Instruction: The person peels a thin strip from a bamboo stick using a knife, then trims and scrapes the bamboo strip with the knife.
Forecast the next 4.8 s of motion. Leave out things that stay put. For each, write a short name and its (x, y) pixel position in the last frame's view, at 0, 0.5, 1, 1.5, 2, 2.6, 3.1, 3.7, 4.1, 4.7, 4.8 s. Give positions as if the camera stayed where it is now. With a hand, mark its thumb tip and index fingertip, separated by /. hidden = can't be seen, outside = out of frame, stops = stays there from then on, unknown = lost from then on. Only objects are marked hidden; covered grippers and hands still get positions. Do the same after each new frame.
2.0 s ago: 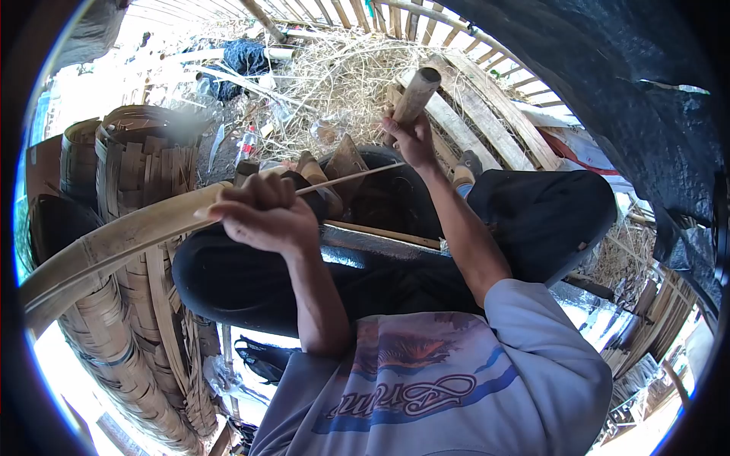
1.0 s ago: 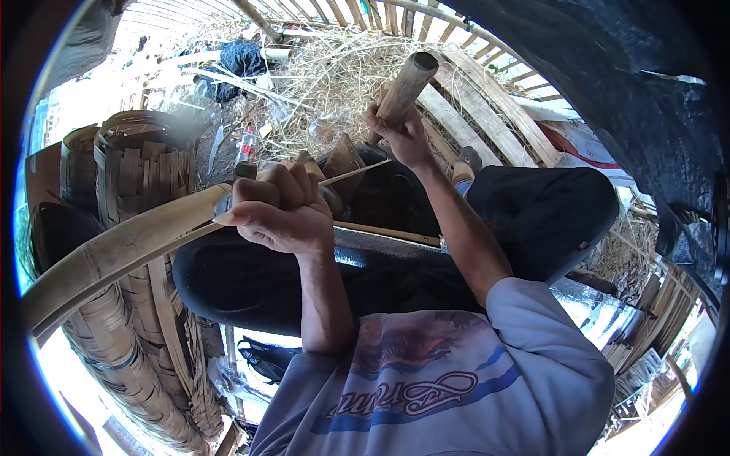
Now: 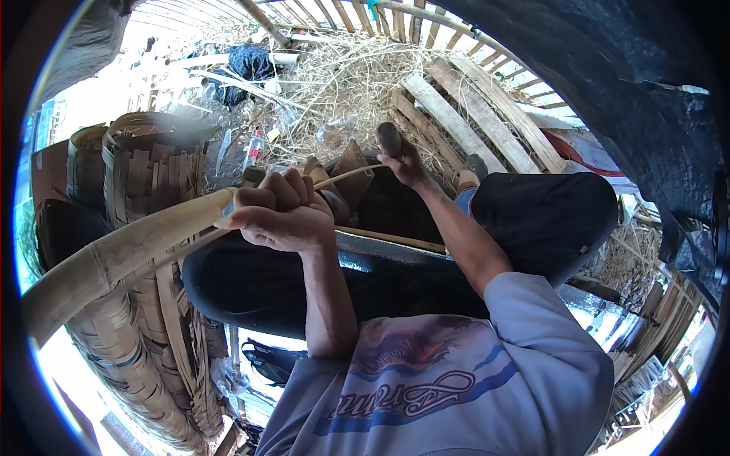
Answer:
knife with long wooden handle: (391, 146) (399, 120) (400, 130) (401, 124) (397, 110) (398, 123) (395, 129) (403, 123) (402, 128) (382, 121) (376, 119)
thin bamboo strip: (319, 185) (317, 187) (314, 189) (307, 188) (311, 184) (313, 183) (309, 185) stops
left hand: (222, 222)/(269, 209) (220, 225)/(265, 213) (215, 217)/(264, 211) (206, 217)/(254, 208) (209, 213)/(255, 207) (211, 211)/(256, 206) (207, 211)/(253, 203) stops
right hand: (380, 152)/(382, 140) (378, 134)/(382, 126) (382, 145)/(385, 138) (382, 138)/(387, 131) (370, 127)/(377, 111) (378, 141)/(384, 135) (379, 141)/(384, 136) (381, 136)/(386, 131) (386, 144)/(391, 137) (374, 146)/(375, 137) (373, 148)/(372, 136)

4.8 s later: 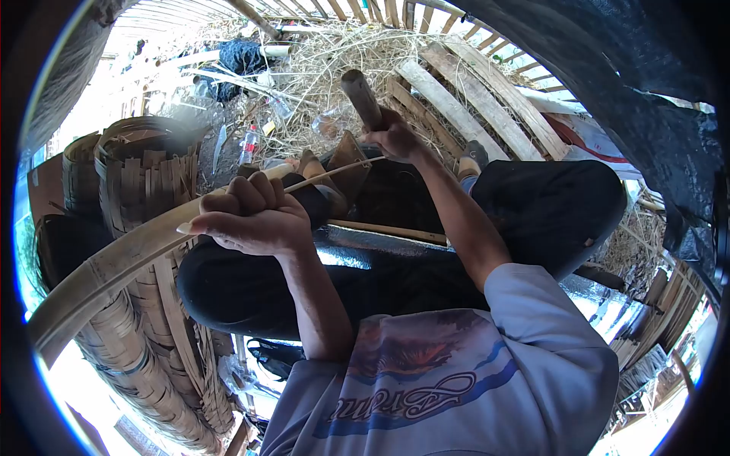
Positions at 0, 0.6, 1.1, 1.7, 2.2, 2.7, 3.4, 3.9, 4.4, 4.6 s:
knife with long wooden handle: (368, 111) (393, 114) (404, 104) (390, 106) (389, 115) (391, 121) (380, 108) (385, 110) (383, 131) (387, 116)
right hand: (367, 140)/(366, 128) (377, 131)/(380, 125) (378, 118)/(383, 114) (367, 123)/(367, 117) (372, 135)/(371, 129) (376, 135)/(373, 127) (363, 132)/(362, 121) (368, 133)/(363, 123) (376, 147)/(372, 138) (373, 134)/(370, 127)

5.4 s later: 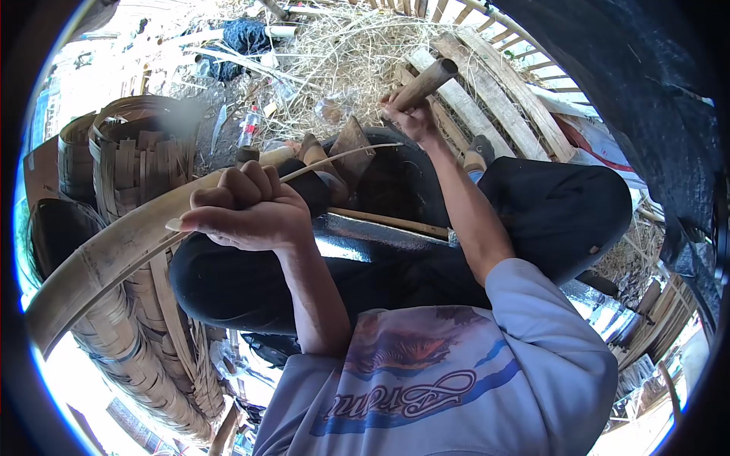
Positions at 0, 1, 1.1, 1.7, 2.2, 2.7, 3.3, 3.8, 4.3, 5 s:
knife with long wooden handle: (412, 93) (404, 107) (406, 99) (399, 99) (396, 120) (402, 109) (398, 110) (389, 80) (396, 85) (385, 107)
thin bamboo strip: (286, 178) (290, 175) (291, 177) (288, 176) (286, 177) (284, 178) (283, 177) (286, 177) (278, 168) (274, 167)
right hand: (387, 113)/(390, 106) (385, 128)/(386, 119) (386, 121)/(387, 112) (381, 123)/(380, 115) (387, 132)/(384, 122) (387, 128)/(386, 121) (386, 124)/(388, 116) (370, 78)/(377, 78) (376, 78)/(383, 82) (363, 103)/(372, 102)

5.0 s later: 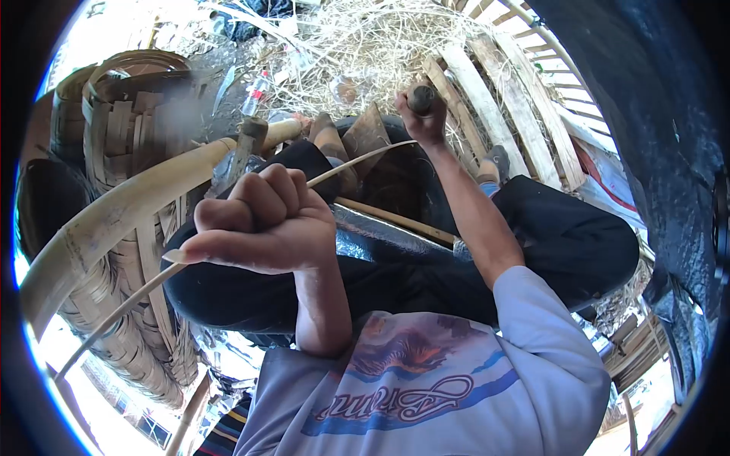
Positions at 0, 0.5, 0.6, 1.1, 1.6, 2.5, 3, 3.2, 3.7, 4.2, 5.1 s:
knife with long wooden handle: (421, 106) (428, 104) (435, 94) (447, 95) (445, 92) (440, 91) (433, 90) (421, 112) (423, 108) (428, 103) (481, 92)
thin bamboo strip: (313, 182) (309, 184) (305, 183) (298, 190) (302, 188) (292, 189) (289, 194) (295, 194) (287, 197) stops
left hand: (176, 257)/(241, 226) (174, 248)/(239, 217) (174, 251)/(238, 221) (169, 245)/(229, 224) (170, 246)/(229, 222) (166, 242)/(229, 225) (167, 243)/(225, 225) (169, 244)/(228, 224) (171, 248)/(228, 225) (166, 244)/(222, 221) (178, 243)/(228, 223)
right hand: (397, 97)/(408, 97) (409, 93)/(417, 95) (416, 82)/(424, 86) (429, 82)/(435, 88) (421, 78)/(429, 81) (417, 79)/(426, 81) (408, 76)/(419, 79) (400, 103)/(408, 101) (403, 104)/(409, 102) (406, 92)/(412, 93) (490, 62)/(496, 68)

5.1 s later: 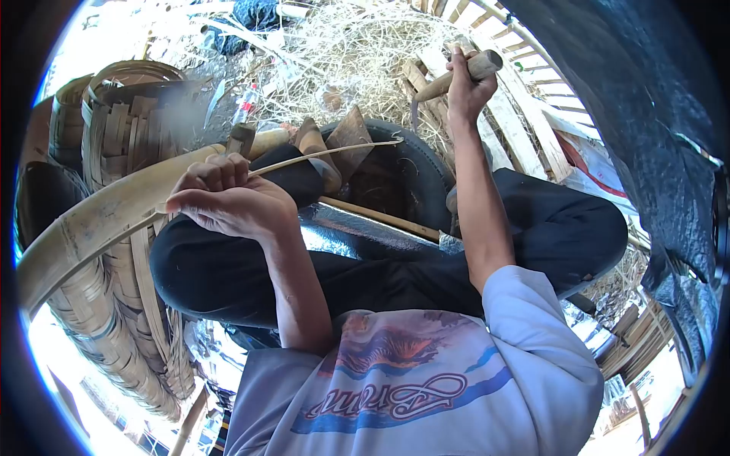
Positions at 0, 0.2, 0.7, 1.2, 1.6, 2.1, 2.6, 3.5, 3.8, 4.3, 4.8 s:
knife with long wooden handle: (451, 81) (447, 86) (435, 87) (421, 69) (419, 75) (417, 74) (410, 91) (417, 100) (428, 86) (430, 96) (444, 92)
thin bamboo strip: (260, 171) (274, 168) (286, 161) (305, 156) (308, 146) (311, 147) (315, 146) (317, 157) (306, 159) (240, 186) (314, 243)
left hand: (163, 208)/(210, 197) (169, 193)/(215, 193) (188, 205)/(230, 187) (201, 202)/(234, 186) (208, 201)/(243, 180) (216, 195)/(243, 178) (220, 190)/(246, 180) (215, 188)/(249, 180) (212, 187)/(250, 179) (374, 144)/(374, 143) (396, 145)/(391, 142)
right hand: (456, 51)/(463, 58) (442, 62)/(447, 66) (422, 71)/(428, 76) (403, 59)/(406, 63) (404, 62)/(408, 67) (394, 69)/(399, 73) (393, 82)/(398, 84) (397, 93)/(404, 91) (409, 78)/(416, 81) (415, 86)/(422, 89) (434, 76)/(438, 81)

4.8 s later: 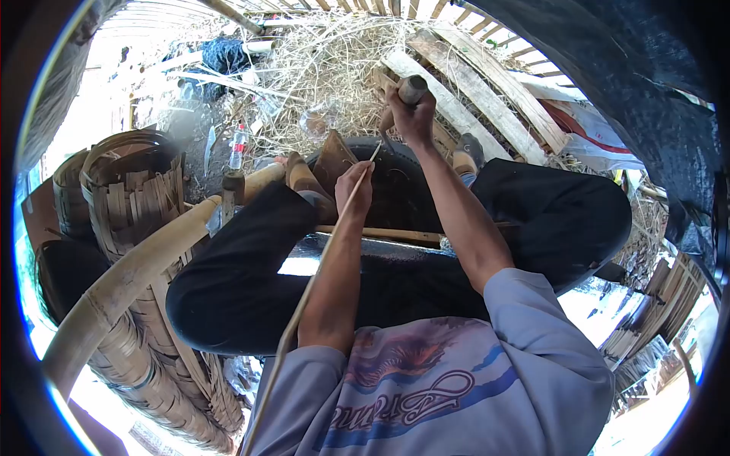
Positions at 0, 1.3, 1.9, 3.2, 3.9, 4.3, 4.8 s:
knife with long wooden handle: (401, 101) (287, 132) (274, 149) (291, 140) (276, 138) (279, 136) (292, 145)
thin bamboo strip: (316, 274) (189, 220) (186, 225) (184, 226) (192, 223) stops
left hand: (373, 164)/(369, 161) (285, 182)/(287, 187) stops
right hand: (386, 88)/(393, 91) (263, 135)/(269, 128) (253, 152)/(258, 144) (269, 132)/(277, 133) (259, 128)/(266, 130) (259, 131)/(267, 129) (272, 141)/(278, 139)

